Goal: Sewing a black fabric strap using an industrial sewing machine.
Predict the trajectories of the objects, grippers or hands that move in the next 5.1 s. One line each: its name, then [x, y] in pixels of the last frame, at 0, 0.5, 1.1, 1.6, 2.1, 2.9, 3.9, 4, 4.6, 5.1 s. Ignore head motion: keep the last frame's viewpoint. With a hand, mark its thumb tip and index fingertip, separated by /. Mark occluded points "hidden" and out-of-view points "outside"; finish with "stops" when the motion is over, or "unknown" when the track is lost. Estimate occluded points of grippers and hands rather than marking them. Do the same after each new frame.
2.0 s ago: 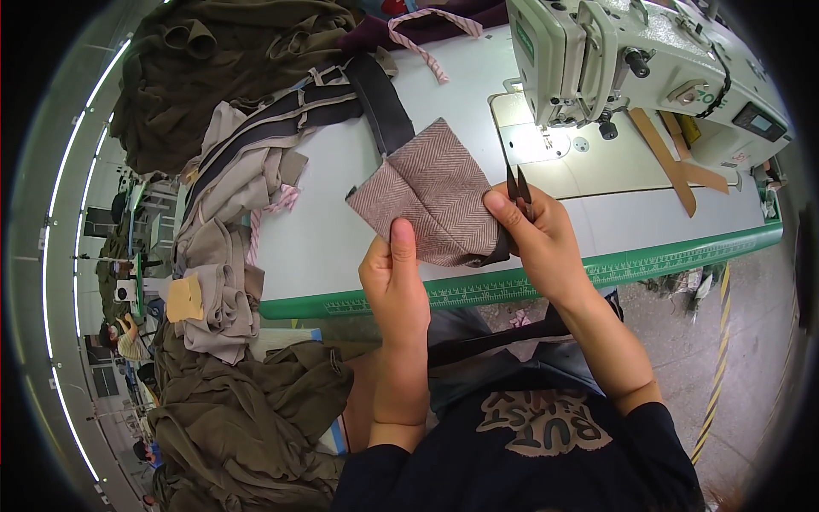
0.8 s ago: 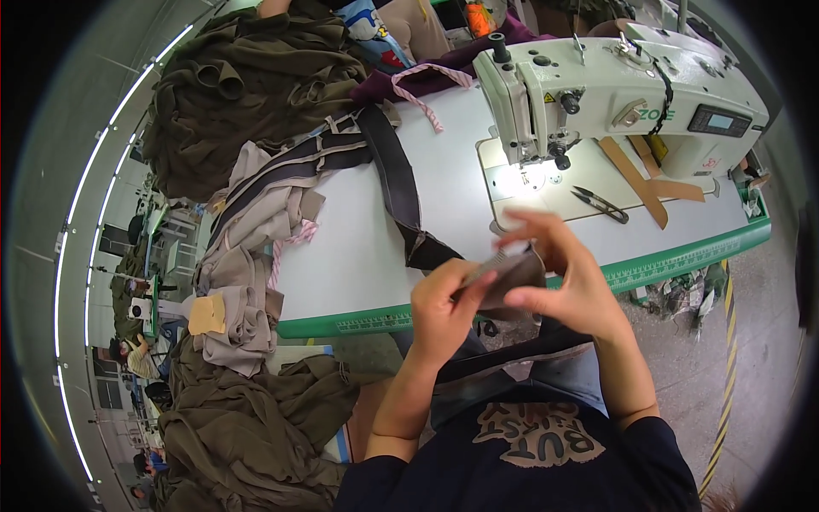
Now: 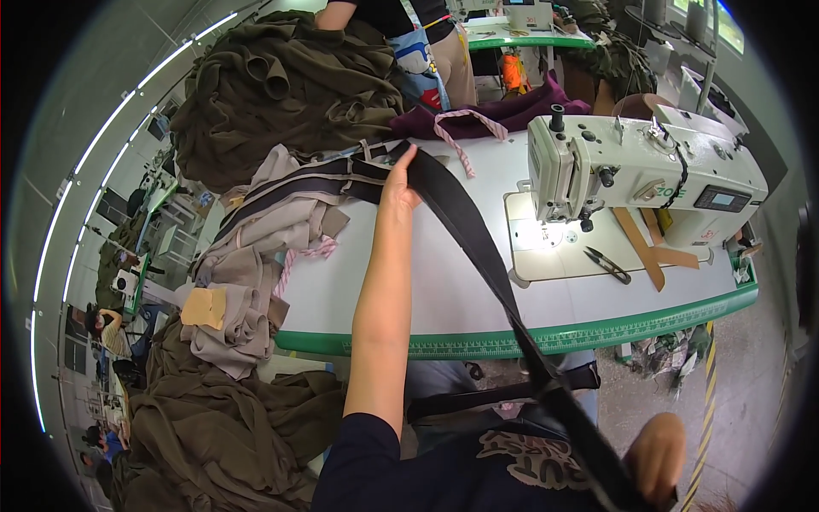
black and herringbone fabric strap: [514, 314] [500, 350] [506, 383] [507, 371] [509, 347] [512, 350] [501, 400] [498, 404] [514, 408] [235, 458]
black and herringbone fabric strap: [493, 398] [493, 398] [493, 398] [493, 398] [493, 398] [493, 398] [493, 398] [510, 422] [504, 454] outside
left hand: [412, 148]/[419, 150] [358, 161]/[358, 139] [428, 230]/[421, 213] [436, 223]/[440, 180] [479, 254]/[486, 192] [423, 273]/[421, 239] [456, 414]/[448, 396] [449, 412]/[440, 403] [477, 431]/[465, 414] [165, 399]/[160, 376]
right hand: [661, 491]/[645, 506] [739, 459]/[729, 457] [681, 383]/[671, 380] [584, 323]/[592, 336] [488, 295]/[492, 268] [578, 278]/[557, 268] [551, 392]/[553, 380] [547, 391]/[551, 380] [565, 390]/[570, 380] [535, 435]/[485, 407]

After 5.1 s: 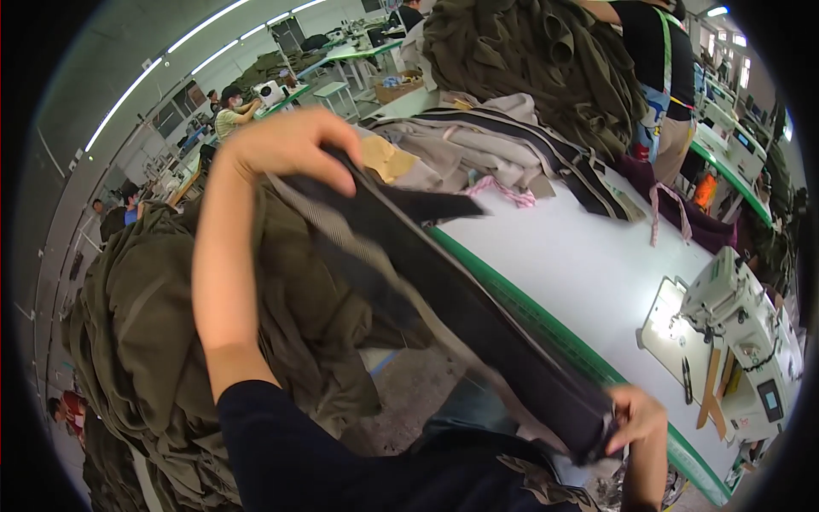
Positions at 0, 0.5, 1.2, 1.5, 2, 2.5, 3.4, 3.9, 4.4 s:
black and herringbone fabric strap: [454, 294] [398, 181] [404, 187] stops
black and herringbone fabric strap: [429, 314] [401, 192] [389, 193] stops
black and herringbone fabric strap: [499, 128] [499, 128] [499, 128] [524, 145] [517, 168] [535, 205] [546, 284] [542, 295] [540, 338]
left hand: [345, 190]/[351, 169] [352, 105]/[347, 96] [447, 157]/[450, 148] [531, 173]/[531, 173] [525, 149]/[534, 153] [520, 163]/[529, 158] [489, 157]/[493, 151] [496, 155]/[503, 150] [560, 211]/[569, 205]
right hand: [600, 450]/[581, 405] [459, 192]/[466, 187] [591, 187]/[599, 185] [594, 186]/[598, 183] [577, 272]/[570, 241] [632, 350]/[632, 326] [628, 476]/[634, 462] [609, 488]/[614, 476] [597, 375]/[602, 361]

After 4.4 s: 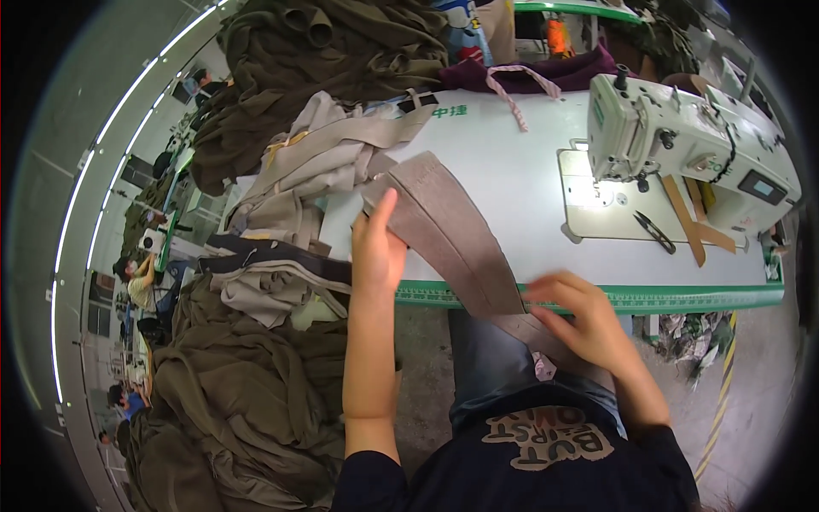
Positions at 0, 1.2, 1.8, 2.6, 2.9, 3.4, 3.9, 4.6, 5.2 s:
black and herringbone fabric strap: [486, 288] [530, 310] [576, 312] [573, 313] [571, 314] [585, 307] stops
left hand: [384, 191]/[394, 173] [471, 177]/[489, 157] [576, 244]/[571, 228] [575, 239]/[575, 228] [577, 239]/[575, 234] [595, 238]/[590, 231] [581, 256]/[579, 243] [587, 259]/[584, 247] [594, 253]/[596, 244]
right hand: [543, 314]/[538, 297] [567, 350]/[559, 347] [584, 236]/[591, 225] [578, 254]/[590, 242] [579, 256]/[588, 245] [590, 256]/[598, 249] [591, 266]/[609, 253] [597, 269]/[614, 252] [602, 271]/[612, 257]

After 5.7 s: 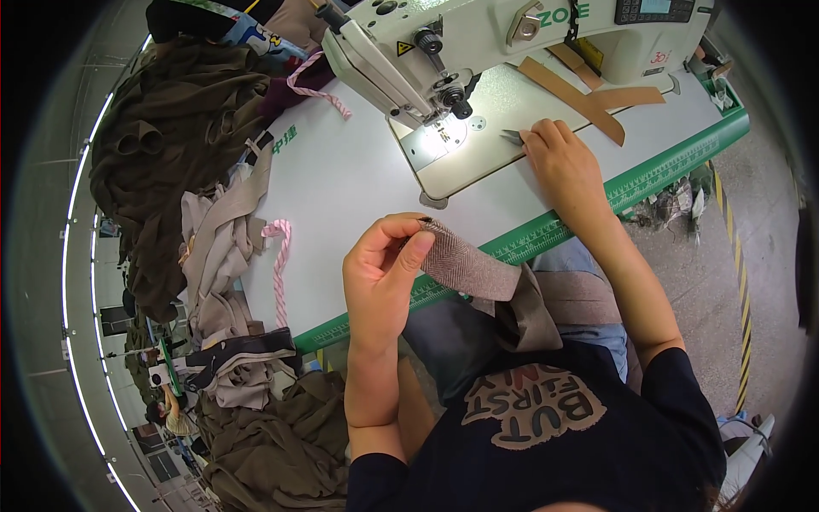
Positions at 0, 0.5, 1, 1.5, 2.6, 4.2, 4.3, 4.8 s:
black thread snips: [520, 138] [496, 225] [487, 228] [491, 236] [532, 115] [552, 108] stops
black and herringbone fabric strap: [489, 279] [488, 277] [487, 275] [483, 276] [478, 285] [404, 286] [400, 289] [383, 294]
right hand: [530, 148]/[527, 131] [480, 236]/[500, 223] [477, 240]/[494, 224] [467, 236]/[477, 223] [525, 121]/[531, 105] [413, 278]/[413, 271] [408, 281]/[414, 276] [394, 295]/[395, 279]

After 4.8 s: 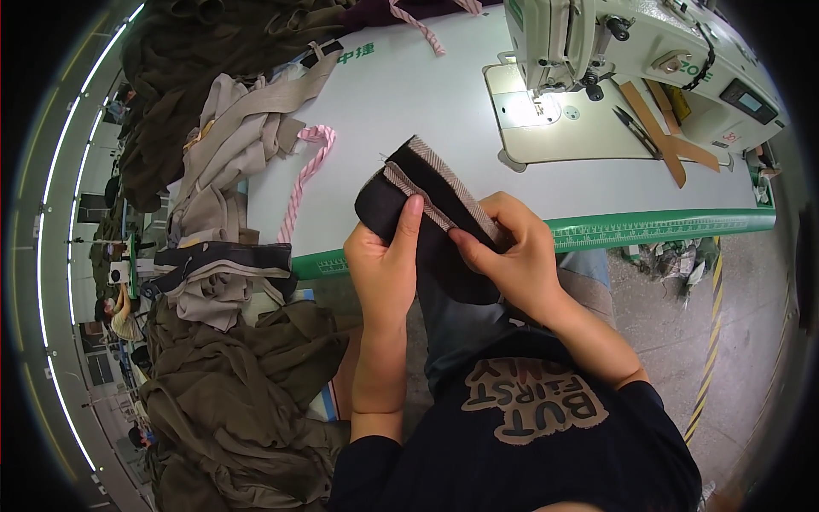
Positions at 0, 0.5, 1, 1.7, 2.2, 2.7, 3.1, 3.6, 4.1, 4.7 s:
black and herringbone fabric strap: [445, 230] [418, 237] [415, 257] [432, 298] [410, 283] [383, 274] [381, 275] [378, 276] [379, 277] [359, 277]
left hand: [412, 200]/[414, 190] [389, 225]/[405, 203] [350, 224]/[363, 210] [376, 291]/[381, 282] [360, 281]/[363, 277] [339, 279]/[343, 274] [339, 281]/[342, 278] [333, 281]/[334, 277] stops
right hand: [455, 237]/[464, 219] [453, 246]/[428, 221] [447, 298]/[435, 280] [457, 301]/[465, 288] [436, 278]/[442, 270] [412, 271]/[416, 266] [412, 270]/[414, 265] [407, 270]/[411, 264] [405, 269]/[408, 263] [372, 274]/[379, 265]

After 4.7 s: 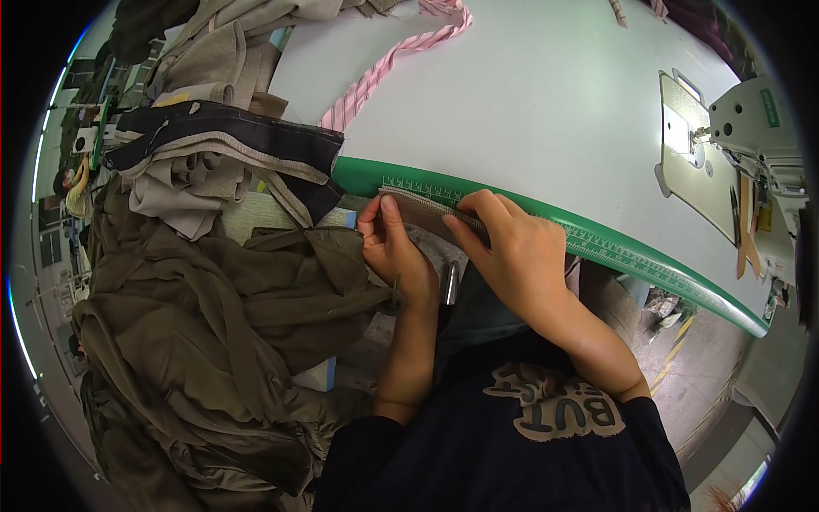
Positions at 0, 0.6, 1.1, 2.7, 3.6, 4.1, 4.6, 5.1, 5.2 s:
black and herringbone fabric strap: [429, 215] [420, 212] [418, 211] hidden [466, 239] [582, 254] [649, 243] [653, 189] [648, 182]
right hand: [457, 220]/[474, 213] [441, 213]/[454, 209] [442, 211]/[454, 209] unknown

